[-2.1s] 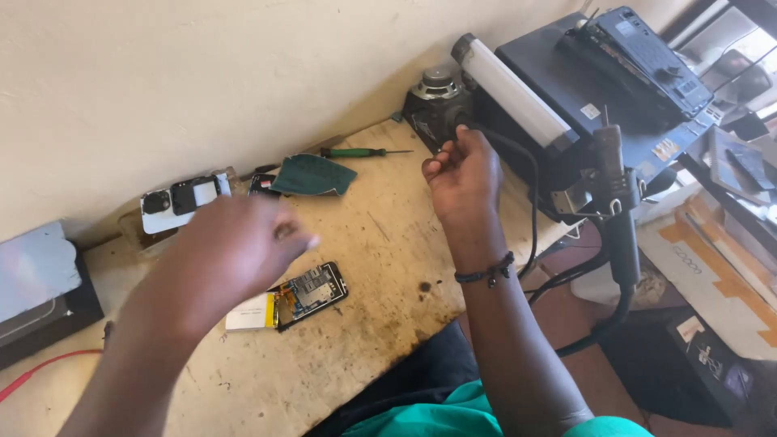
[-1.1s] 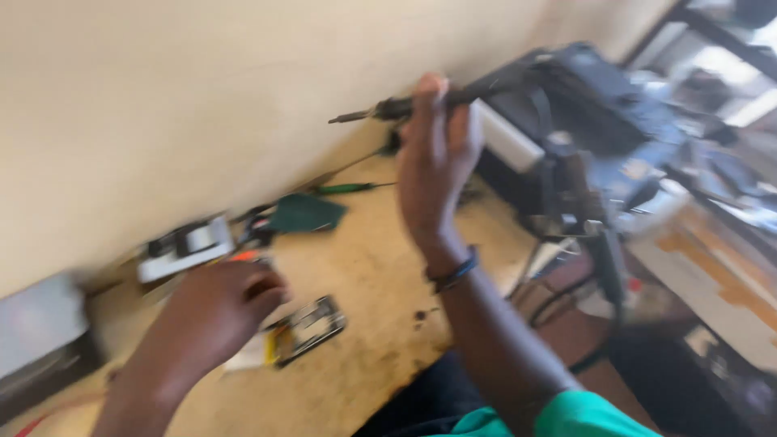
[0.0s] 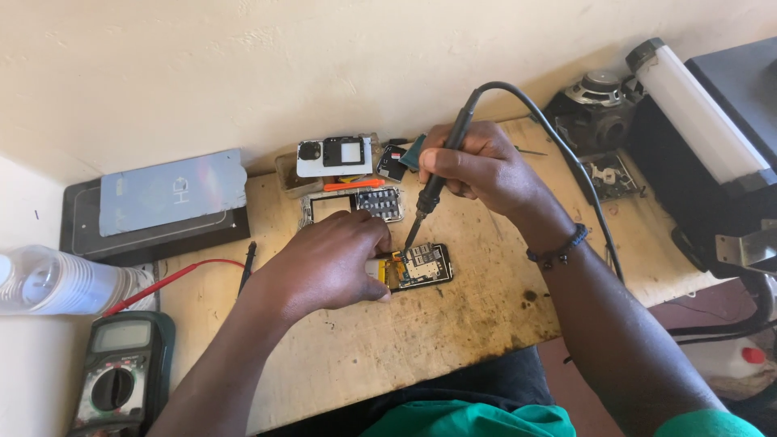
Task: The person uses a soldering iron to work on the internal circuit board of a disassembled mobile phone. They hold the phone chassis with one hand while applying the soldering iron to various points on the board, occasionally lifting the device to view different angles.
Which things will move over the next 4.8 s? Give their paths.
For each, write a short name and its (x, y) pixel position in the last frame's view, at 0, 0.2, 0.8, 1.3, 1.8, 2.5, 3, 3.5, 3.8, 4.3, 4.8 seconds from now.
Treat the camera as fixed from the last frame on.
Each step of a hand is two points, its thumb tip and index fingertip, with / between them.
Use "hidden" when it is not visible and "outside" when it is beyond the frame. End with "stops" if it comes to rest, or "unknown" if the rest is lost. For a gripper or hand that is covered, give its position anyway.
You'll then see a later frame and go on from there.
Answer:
black soldering iron: (439, 172) (435, 176) (439, 173) (476, 144) (486, 142) (497, 152) (503, 151) (525, 135) (573, 113) (642, 94) (662, 78)
silver battery with yellow tape: (378, 272) (372, 274) (380, 274) (380, 262) (373, 264) (359, 269) (359, 270) (362, 278) stops
left hand: (381, 294)/(378, 256) (376, 295)/(374, 257) (377, 293)/(376, 256) (383, 291)/(379, 253) (379, 290)/(373, 253) (372, 293)/(368, 253) (373, 294)/(374, 262) (440, 239)/(420, 208) (507, 186)/(481, 158) (525, 162)/(464, 97) (586, 140)/(488, 83)
right hand: (423, 154)/(416, 171) (415, 159)/(408, 175) (419, 156)/(417, 174) (464, 117)/(455, 148) (480, 114)/(466, 144) (492, 119)/(481, 152) (500, 120)/(486, 153) (532, 103)/(512, 128) (587, 74)/(563, 101) (682, 57)/(647, 82) (722, 59)/(676, 74)

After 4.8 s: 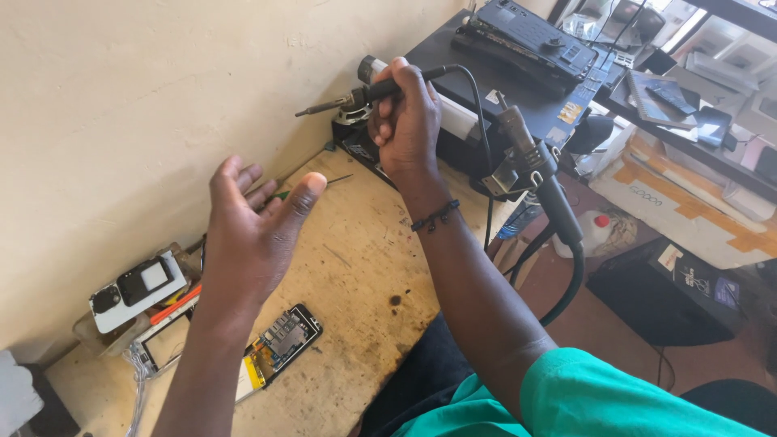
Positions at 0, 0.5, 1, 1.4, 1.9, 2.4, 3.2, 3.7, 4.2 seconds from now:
black soldering iron: (370, 92) (366, 89) (313, 108) (242, 152) (210, 227) (213, 281) (209, 291) (214, 295) (217, 283)
left hand: (314, 179)/(237, 156) (315, 189)/(242, 164) (198, 263)/(153, 237) (155, 295)/(134, 270) (176, 338)/(187, 338) (230, 405)/(222, 368) (232, 404)/(226, 371) stops
right hand: (396, 64)/(378, 85) (396, 63)/(378, 79) (330, 75)/(318, 101) (250, 113)/(246, 144) (181, 198)/(207, 220) (178, 282)/(191, 296) (176, 304)/(189, 314) (184, 310)/(201, 320) (189, 290)/(194, 305)

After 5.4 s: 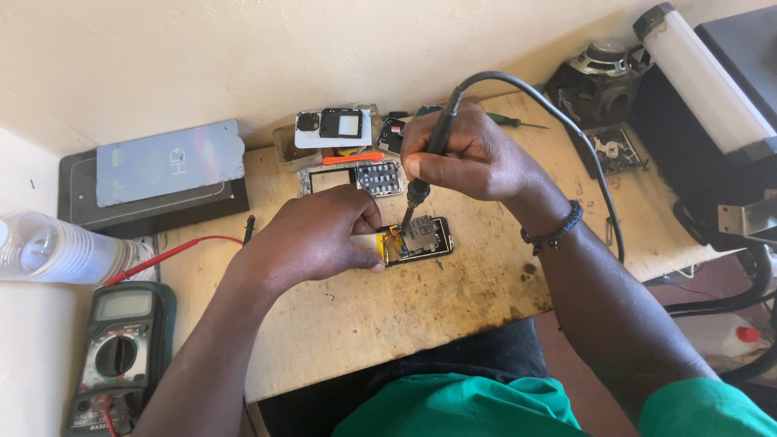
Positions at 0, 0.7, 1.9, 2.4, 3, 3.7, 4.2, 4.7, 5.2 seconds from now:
black soldering iron: (430, 164) (478, 116) (430, 116) (417, 125) (419, 118) (435, 98) (421, 115) (455, 96) (468, 105)
silver battery with yellow tape: (369, 246) (362, 250) (395, 213) (399, 210) (405, 199) (392, 205) (395, 207) (343, 277) (334, 271)
left hand: (373, 263)/(373, 231) (367, 258)/(363, 252) (404, 225)/(393, 200) (406, 220)/(394, 196) (404, 201)/(391, 181) (389, 200)/(379, 180) (392, 203)/(384, 184) (350, 275)/(349, 261) (341, 262)/(339, 250)
right hand: (399, 164)/(404, 181) (471, 88)/(465, 116) (407, 175)/(400, 120) (399, 187)/(390, 130) (400, 180)/(397, 119) (407, 168)/(414, 102) (396, 180)/(400, 122) (427, 157)/(431, 103) (437, 176)/(444, 124)

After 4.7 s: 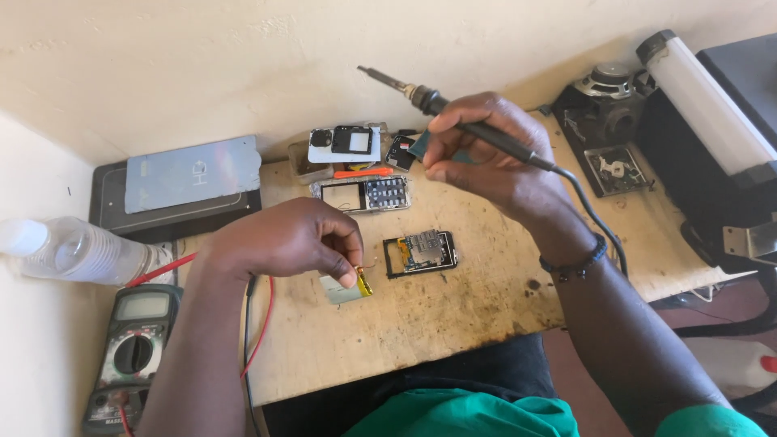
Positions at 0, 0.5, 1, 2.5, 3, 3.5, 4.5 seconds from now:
black soldering iron: (455, 118) (466, 126) (436, 176) (467, 149) (470, 148) (460, 167) (471, 150)
phone chassis with circuit board: (420, 254) (420, 254) (420, 254) (427, 254) (426, 251) (424, 236) (440, 195)
left hand: (354, 284)/(354, 270) (346, 271)/(345, 260) (357, 251)/(365, 250) (436, 282)/(437, 238) (424, 283)/(421, 227) (416, 262)/(414, 213) (346, 293)/(341, 266)
right hand: (429, 173)/(432, 123) (437, 191)/(444, 143) (431, 238)/(420, 193) (449, 199)/(449, 160) (452, 196)/(451, 158) (440, 232)/(438, 174) (444, 223)/(448, 159)

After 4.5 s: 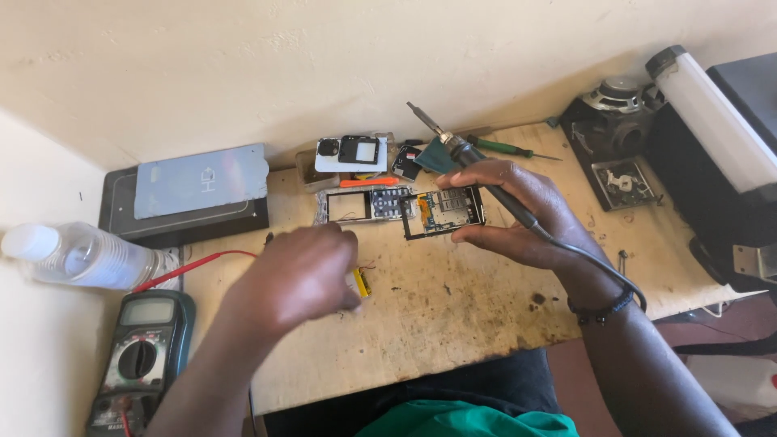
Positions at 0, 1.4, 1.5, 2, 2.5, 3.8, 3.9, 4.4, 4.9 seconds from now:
black soldering iron: (474, 166) (506, 140) (503, 140) (493, 146) (486, 151) (464, 161) (464, 162) (457, 173) (457, 180)
phone chassis with circuit board: (442, 211) (456, 195) (455, 196) (443, 202) (440, 201) (428, 198) (428, 198) (424, 215) (428, 223)
silver battery with yellow tape: (354, 285) (416, 219) (416, 218) (413, 211) (414, 208) (391, 204) (391, 204) (388, 223) (391, 231)
left hand: (348, 305)/(343, 277) (410, 207)/(422, 204) (410, 207)/(422, 202) (404, 201)/(423, 194) (399, 196)/(414, 185) (396, 173)/(427, 168) (396, 174)/(425, 166) (401, 198)/(413, 181) (404, 209)/(412, 196)
right hand: (446, 238)/(451, 176) (470, 233)/(500, 152) (471, 235)/(499, 150) (459, 236)/(482, 163) (451, 234)/(471, 167) (425, 227)/(437, 181) (426, 225)/(438, 180) (427, 237)/(434, 188) (430, 248)/(434, 195)

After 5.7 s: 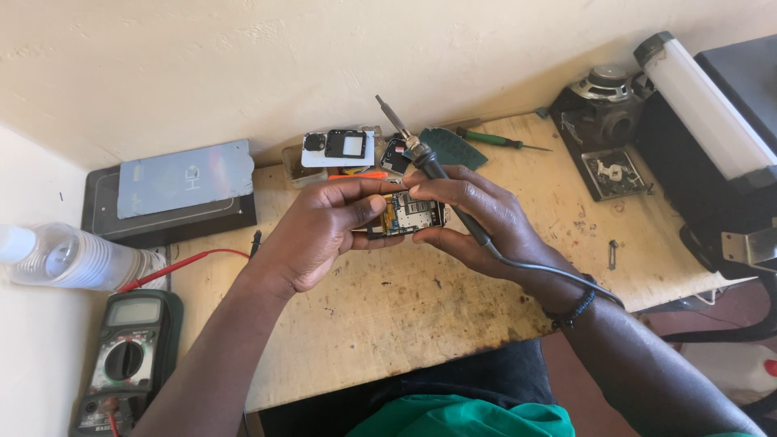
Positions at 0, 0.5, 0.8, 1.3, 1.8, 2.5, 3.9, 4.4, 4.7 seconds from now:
black soldering iron: (435, 171) (435, 170) (433, 171) (431, 172) (429, 173) (427, 174) (651, 5) (515, 90) (498, 124)
phone chassis with circuit board: (407, 214) (406, 213) (405, 213) (404, 212) (404, 213) (403, 215) (391, 213) (393, 222) (393, 224)
left hand: (385, 199)/(401, 183) (389, 200)/(403, 182) (389, 203)/(402, 179) (386, 202)/(399, 181) (391, 201)/(404, 180) (390, 206)/(401, 186) (372, 203)/(388, 195) (389, 203)/(394, 202) (396, 204)/(389, 198)
right hand: (412, 238)/(412, 191) (409, 236)/(409, 191) (409, 233)/(407, 192) (408, 235)/(406, 191) (408, 234)/(405, 191) (406, 237)/(404, 195) outside (493, 108)/(482, 97) (486, 130)/(471, 131)

